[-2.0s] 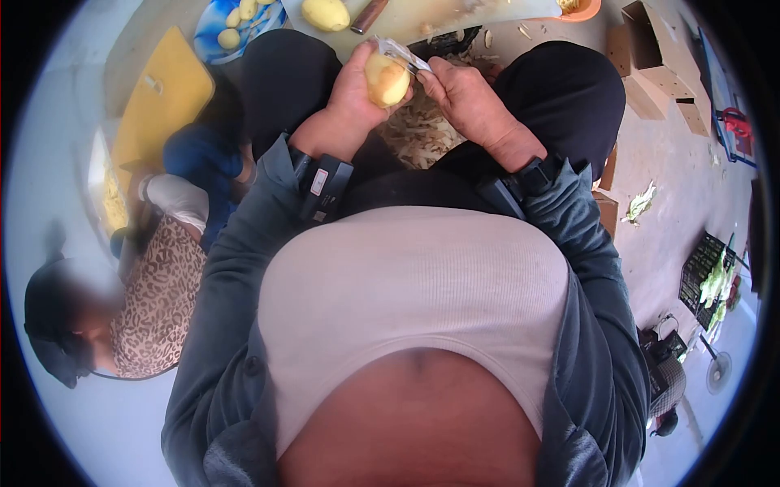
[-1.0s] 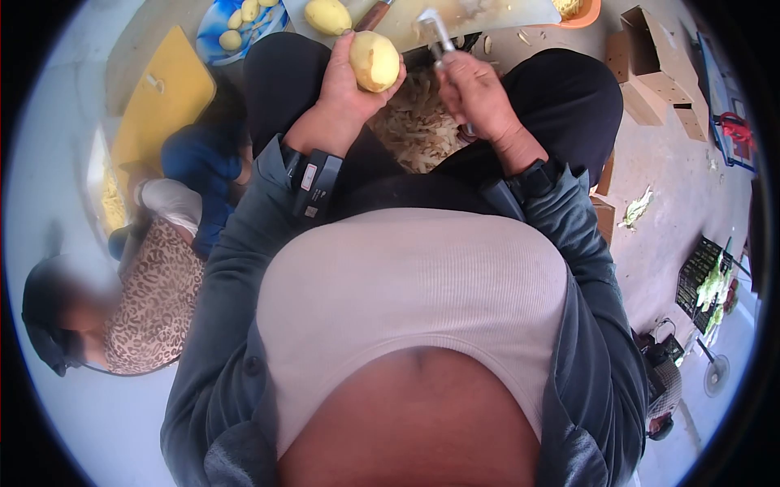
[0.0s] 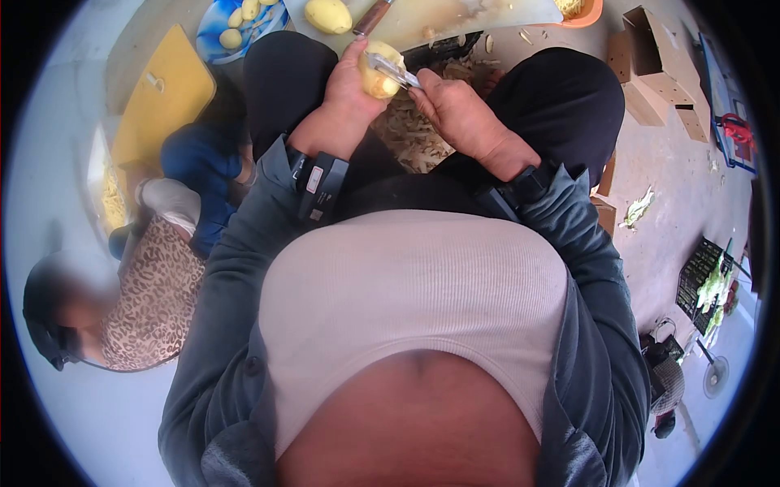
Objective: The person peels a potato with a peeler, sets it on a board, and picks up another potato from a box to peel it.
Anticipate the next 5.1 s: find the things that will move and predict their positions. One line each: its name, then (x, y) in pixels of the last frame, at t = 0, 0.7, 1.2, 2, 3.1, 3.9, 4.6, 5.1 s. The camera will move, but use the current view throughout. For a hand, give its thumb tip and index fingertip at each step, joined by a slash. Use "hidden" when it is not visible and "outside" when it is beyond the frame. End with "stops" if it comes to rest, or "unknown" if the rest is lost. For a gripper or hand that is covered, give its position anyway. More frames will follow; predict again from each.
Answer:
peeled yellow potato: (381, 69) (375, 56) (387, 64) (384, 65) (389, 67) (383, 63) (390, 53) (415, 56)
white vegetable peeler: (400, 74) (440, 45) (429, 53) (430, 53) (404, 76) (404, 102) (445, 58) (450, 56)
left hand: (359, 37)/(376, 40) (346, 31)/(373, 33) (366, 31)/(386, 31) (356, 37)/(380, 36) (368, 38)/(394, 41) (362, 39)/(394, 45) (405, 45)/(394, 13) (441, 84)/(418, 21)
right hand: (413, 92)/(429, 90) (434, 71)/(434, 83) (408, 84)/(420, 71) (413, 81)/(423, 73) (421, 96)/(426, 93) (421, 118)/(422, 115) (433, 65)/(427, 71) (444, 60)/(427, 57)

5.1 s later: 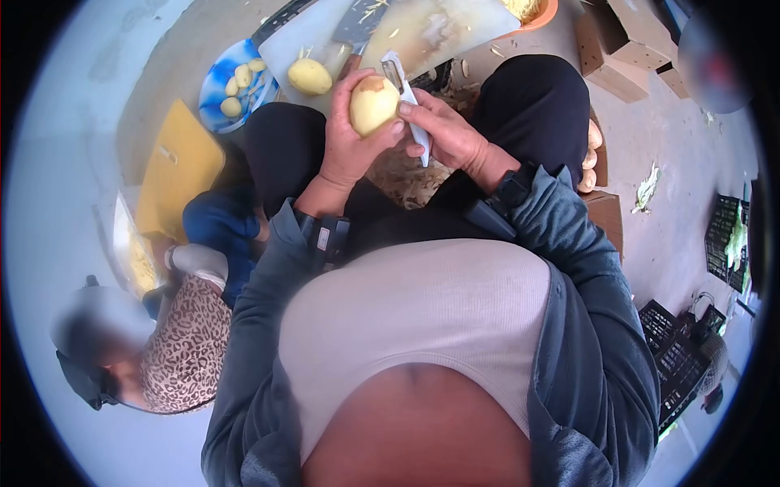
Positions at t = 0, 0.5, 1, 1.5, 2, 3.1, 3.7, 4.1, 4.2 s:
peeled yellow potato: (374, 106) (366, 104) (379, 114) (373, 109) (372, 106) (365, 120) (297, 80) (273, 63) (278, 60)
white vegetable peeler: (407, 97) (403, 83) (415, 80) (394, 97) (411, 79) (414, 85) (386, 88) (363, 96) (367, 90)
left hand: (402, 126)/(369, 74) (390, 119)/(360, 81) (395, 127)/(373, 85) (395, 125)/(370, 88) (396, 124)/(369, 86) (385, 110)/(381, 96) (277, 54)/(289, 59) (276, 45)/(262, 57) (280, 45)/(262, 56)
right hand: (400, 103)/(389, 103) (412, 102)/(416, 101) (426, 96)/(439, 97) (407, 113)/(421, 109) (417, 98)/(427, 100) (420, 102)/(427, 103) (392, 111)/(390, 112) (374, 115)/(370, 112) (377, 111)/(372, 107)

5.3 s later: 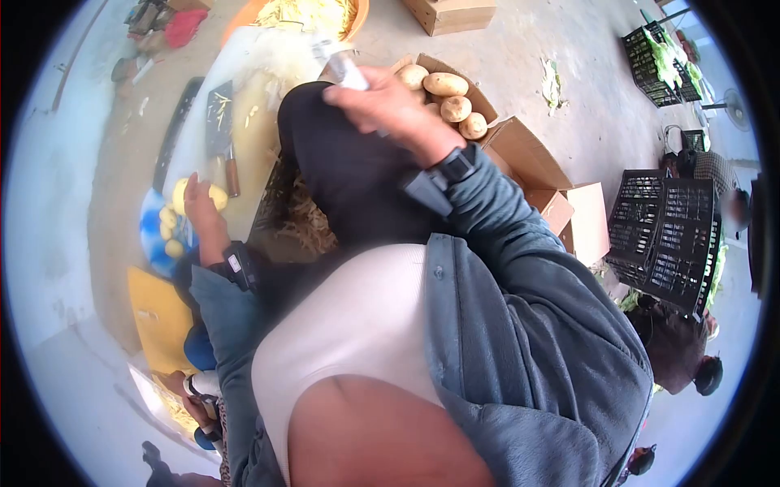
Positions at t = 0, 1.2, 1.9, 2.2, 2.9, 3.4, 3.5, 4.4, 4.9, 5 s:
white vegetable peeler: (344, 69) (390, 98) (377, 79) (262, 205) (262, 206) (257, 210) (257, 208) (261, 230) (259, 208) (260, 208)
brown-skinned potato: hidden (411, 112) (341, 115) (260, 227) (264, 237) (260, 234) (261, 232) (263, 232) stops
left hand: (204, 181)/(194, 174) (260, 209)/(261, 197) (249, 203)/(260, 190) (238, 234)/(264, 205) (233, 237)/(262, 218) (230, 231)/(254, 214) (231, 228)/(253, 212) (236, 225)/(257, 210) (240, 225)/(262, 212) (241, 225)/(263, 212)
right hand: (332, 96)/(338, 100) (397, 118)/(393, 94) (356, 138)/(345, 112) (275, 251)/(256, 214) (276, 204)/(277, 214) (274, 217)/(280, 219) (270, 216)/(278, 215) (275, 233)/(280, 226) (270, 215)/(280, 208) (273, 216)/(283, 208)

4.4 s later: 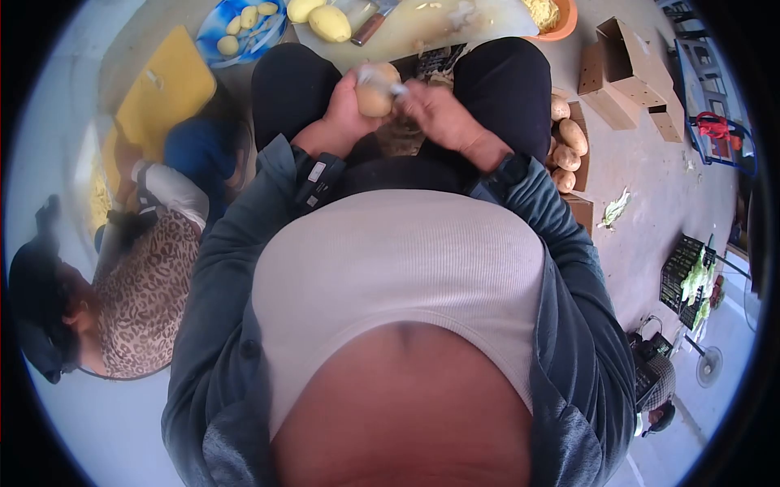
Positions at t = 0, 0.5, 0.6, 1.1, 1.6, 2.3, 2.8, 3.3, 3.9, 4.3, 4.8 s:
white vegetable peeler: (389, 85) (409, 69) (409, 70) (404, 77) (401, 79) (389, 92) (391, 81) (380, 107) (416, 69) (415, 75) (405, 78)
left hand: (362, 61)/(390, 68) (369, 63)/(398, 74) (370, 64)/(399, 75) (368, 66)/(394, 74) (366, 69)/(393, 77) (356, 67)/(380, 72) (357, 67)/(386, 76) (352, 67)/(382, 71) (378, 68)/(392, 70) (350, 71)/(383, 78) (367, 68)/(398, 83)
right hand: (401, 100)/(406, 100) (414, 83)/(422, 87) (415, 86)/(424, 90) (411, 92)/(417, 95) (407, 94)/(414, 98) (398, 106)/(406, 106) (401, 95)/(411, 95) (393, 121)/(399, 112) (393, 98)/(417, 81) (405, 99)/(422, 83) (416, 94)/(425, 97)

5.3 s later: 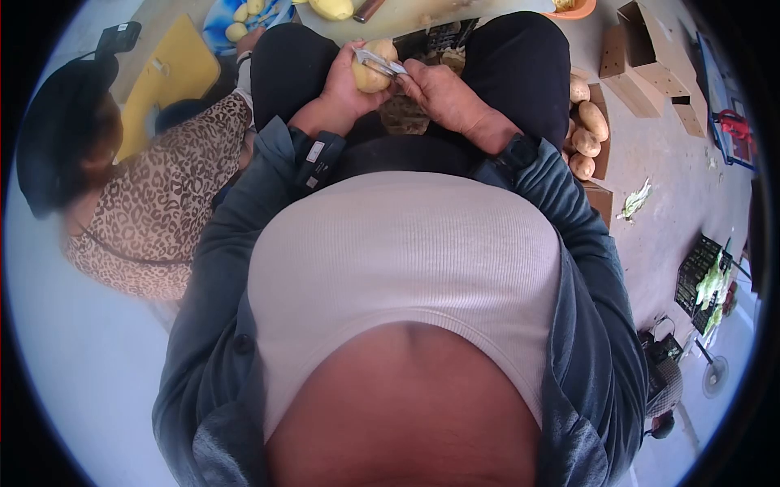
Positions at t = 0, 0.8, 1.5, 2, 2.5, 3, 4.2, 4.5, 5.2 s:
white vegetable peeler: (386, 65) (389, 66) (420, 46) (415, 47) (412, 42) (391, 68) (418, 47) (414, 49) (384, 79)
right hand: (400, 79)/(410, 79) (401, 88)/(411, 84) (425, 61)/(430, 64) (417, 68)/(427, 69) (415, 57)/(426, 60) (402, 79)/(411, 79) (423, 63)/(434, 63) (419, 67)/(430, 68) (398, 93)/(404, 83)

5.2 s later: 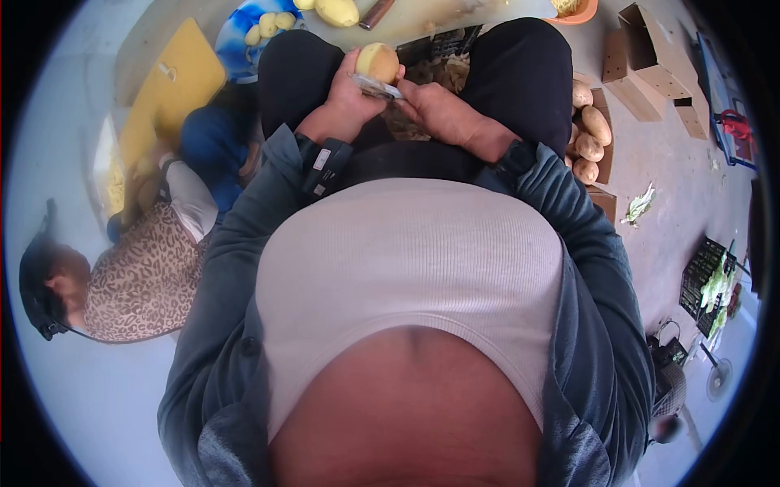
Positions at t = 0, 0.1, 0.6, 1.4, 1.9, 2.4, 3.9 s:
white vegetable peeler: (384, 88) (385, 91) (431, 42) (403, 65) (382, 91) (427, 48) (405, 69)
brown-skinned potato: (377, 66) (376, 63) (385, 66) (382, 81) (373, 65) (396, 69) (387, 84)
left hand: (356, 46)/(385, 49) (352, 45)/(384, 48) (366, 41)/(395, 50) (368, 50)/(392, 59) (352, 48)/(382, 50) (388, 53)/(405, 53) (372, 55)/(396, 61)
right hand: (398, 102)/(404, 91) (398, 106)/(403, 95) (429, 59)/(435, 65) (410, 87)/(421, 85) (396, 106)/(401, 98) (407, 78)/(425, 67) (413, 86)/(424, 86)

